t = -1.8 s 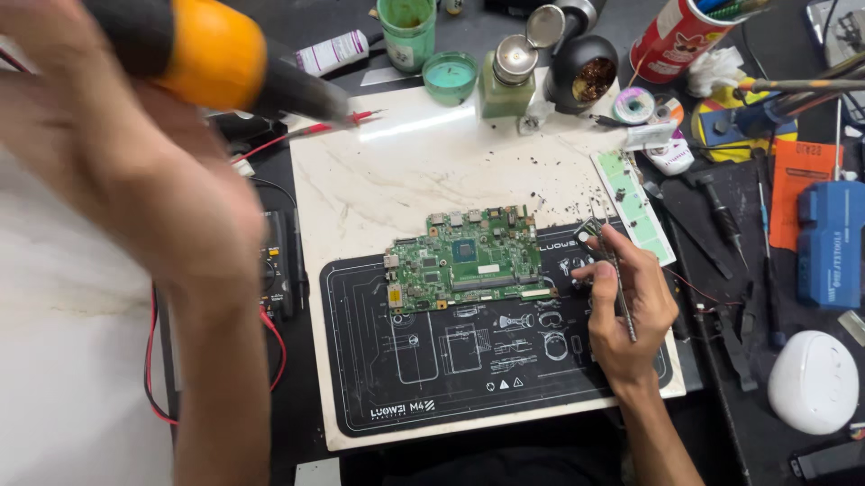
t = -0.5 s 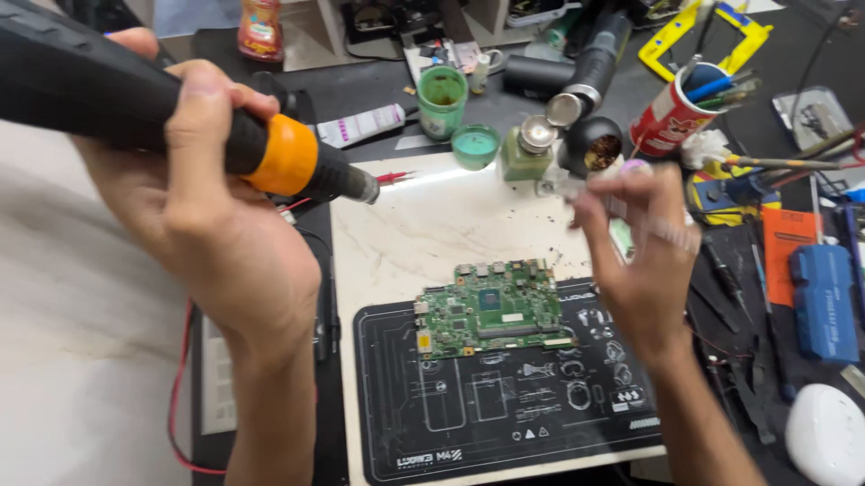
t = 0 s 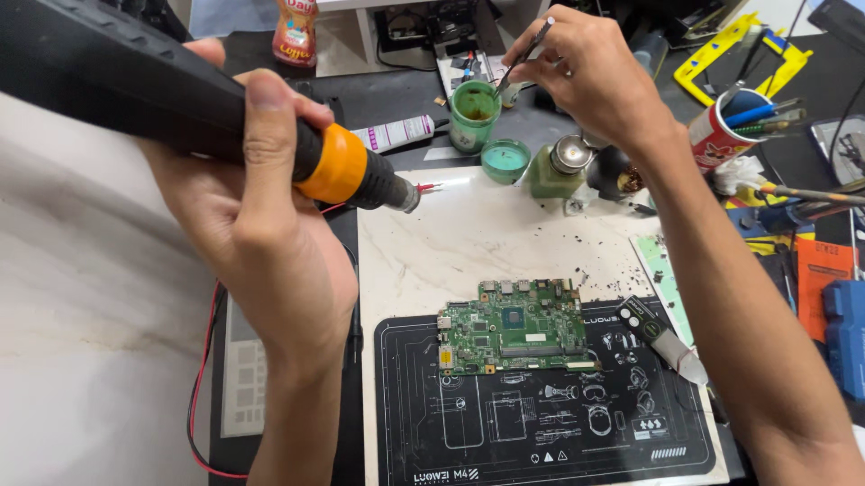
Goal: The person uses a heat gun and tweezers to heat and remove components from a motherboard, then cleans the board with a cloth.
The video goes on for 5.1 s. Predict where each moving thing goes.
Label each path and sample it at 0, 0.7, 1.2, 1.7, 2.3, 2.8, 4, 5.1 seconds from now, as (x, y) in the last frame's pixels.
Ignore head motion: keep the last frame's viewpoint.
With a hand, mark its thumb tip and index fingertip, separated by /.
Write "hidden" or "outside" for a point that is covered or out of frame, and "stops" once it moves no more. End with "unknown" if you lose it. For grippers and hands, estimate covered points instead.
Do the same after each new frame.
black and orange heat gun: (203, 115) (233, 95) (243, 101) (241, 104) (324, 138) (537, 186) (525, 214) (521, 214)
metal tweezers: (524, 55) (510, 50) (508, 49) (529, 35) (721, 198) (666, 320) (647, 323) (647, 320)
left hand: (269, 96)/(216, 70) (296, 75)/(252, 53) (304, 87)/(261, 58) (305, 87)/(260, 60) (391, 139)/(346, 91) (588, 214)/(573, 180) (568, 220)/(553, 197) (571, 210)/(559, 203)
right hand: (513, 72)/(511, 56) (502, 61)/(503, 45) (501, 57)/(503, 43) (520, 47)/(520, 36) (705, 198)/(725, 186) (663, 322)/(667, 312) (636, 325)/(638, 318) (639, 323)/(643, 318)

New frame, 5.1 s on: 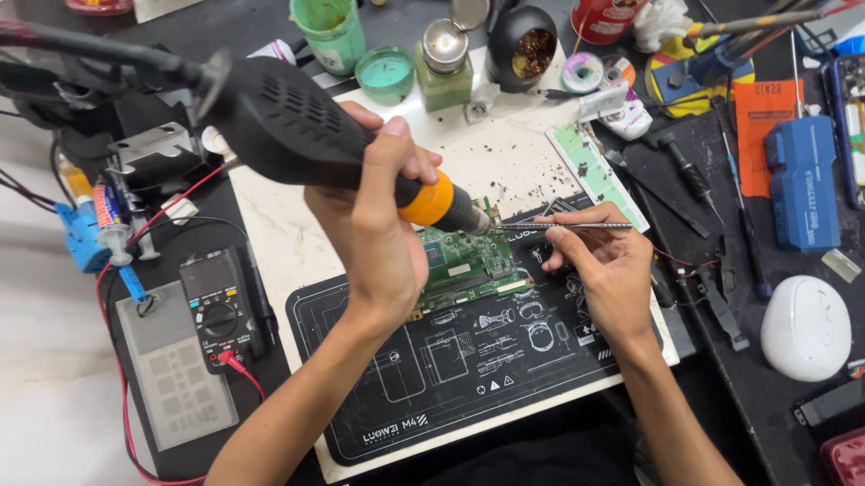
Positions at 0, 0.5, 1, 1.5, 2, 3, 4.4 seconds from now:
black and orange heat gun: (338, 151) (339, 154) (341, 151) (360, 150) (357, 148) (369, 143) (339, 197)
metal tweezers: (562, 225) (561, 227) (562, 227) (560, 228) (562, 230) (562, 227) (579, 217)
left hand: (397, 129)/(384, 124) (394, 130)/(382, 128) (401, 131)/(388, 129) (413, 129)/(401, 131) (409, 127)/(397, 128) (422, 130)/(407, 125) (423, 227)/(410, 232)
right hand: (554, 230)/(557, 224) (555, 231)/(558, 224) (551, 233)/(554, 224) (551, 234)/(553, 225) (548, 234)/(551, 225) (550, 233)/(554, 224) (572, 223)/(576, 211)

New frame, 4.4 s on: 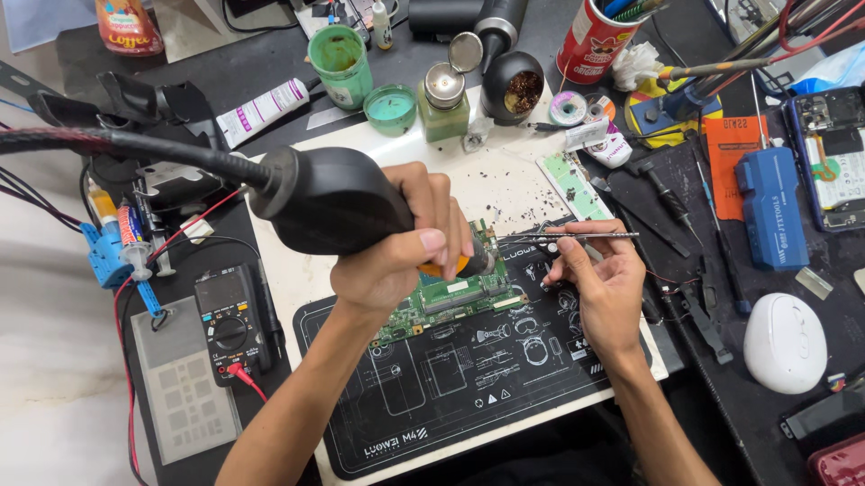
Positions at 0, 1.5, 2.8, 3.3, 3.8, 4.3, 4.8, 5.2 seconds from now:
black and orange heat gun: (358, 209) (364, 120) (359, 188) (440, 179) (443, 178) (443, 179) (367, 176) (347, 165)
metal tweezers: (570, 235) (575, 238) (659, 214) (650, 212) (647, 210) (643, 210) (642, 215) (570, 224)
left hand: (432, 235)/(420, 241) (425, 144)/(362, 83) (407, 163)/(392, 172) (468, 168)/(466, 164) (465, 162)/(463, 160) (463, 162)/(463, 161) (397, 153)/(400, 148) (391, 135)/(386, 163)
right hand: (564, 241)/(567, 229) (569, 242)/(573, 231) (648, 221)/(653, 209) (642, 218)/(646, 207) (635, 217)/(639, 206) (633, 216)/(636, 207) (630, 219)/(633, 210) (562, 233)/(564, 222)

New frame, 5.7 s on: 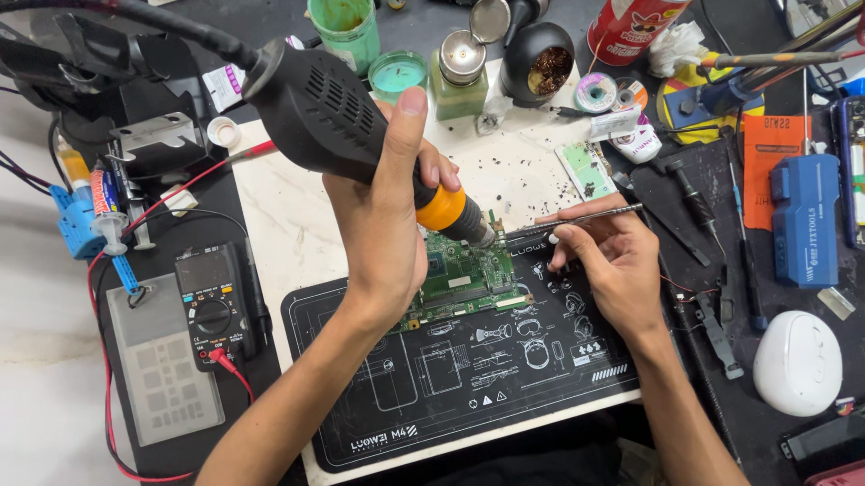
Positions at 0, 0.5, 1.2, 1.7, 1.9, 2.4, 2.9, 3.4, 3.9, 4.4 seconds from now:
black and orange heat gun: (362, 138) (364, 137) (371, 139) (374, 142) (373, 139) (381, 139) (373, 135) (326, 76) (165, 50) outside
left hand: (413, 107)/(406, 147) (420, 106)/(411, 140) (421, 113)/(416, 146) (428, 113)/(419, 147) (426, 111)/(417, 147) (435, 114)/(422, 145) (456, 119)/(443, 145) (371, 127)/(297, 80) (243, 88)/(90, 7) outside

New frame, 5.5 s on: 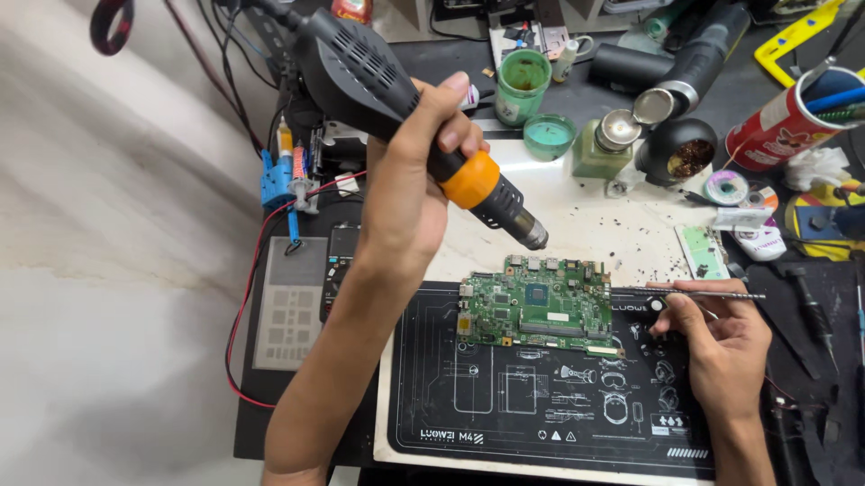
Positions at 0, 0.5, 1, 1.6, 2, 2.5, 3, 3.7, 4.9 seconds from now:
black and orange heat gun: (412, 124) (511, 177) (525, 186) (528, 184) (530, 183) (538, 187) stops
metal tweezers: (692, 292) (681, 294) (678, 291) (680, 291) (681, 290) (681, 290) (679, 290) stops
left hand: (456, 80)/(429, 109) (569, 168)/(535, 182) (582, 181)/(555, 192) (588, 180)/(559, 193) (592, 182)/(564, 191) (604, 190)/(579, 199) stops

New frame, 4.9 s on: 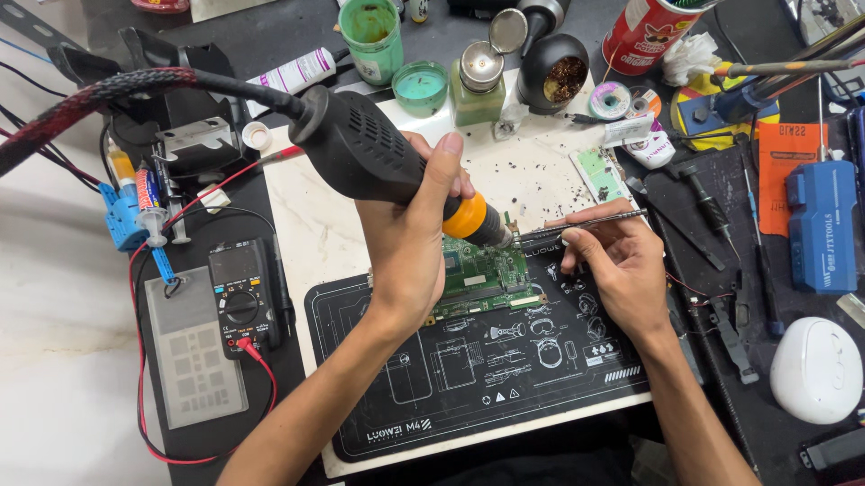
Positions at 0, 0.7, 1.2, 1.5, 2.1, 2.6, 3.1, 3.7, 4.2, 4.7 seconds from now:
metal tweezers: (581, 224) (581, 224) (581, 224) (582, 225) (582, 224) (590, 223) (637, 214) (690, 216) stops
right hand: (572, 234)/(572, 223) (570, 233)/(571, 222) (571, 233)/(571, 222) (571, 234)/(572, 222) (570, 234)/(570, 223) (578, 231)/(581, 219) (632, 220)/(639, 209) (676, 220)/(680, 210) stops

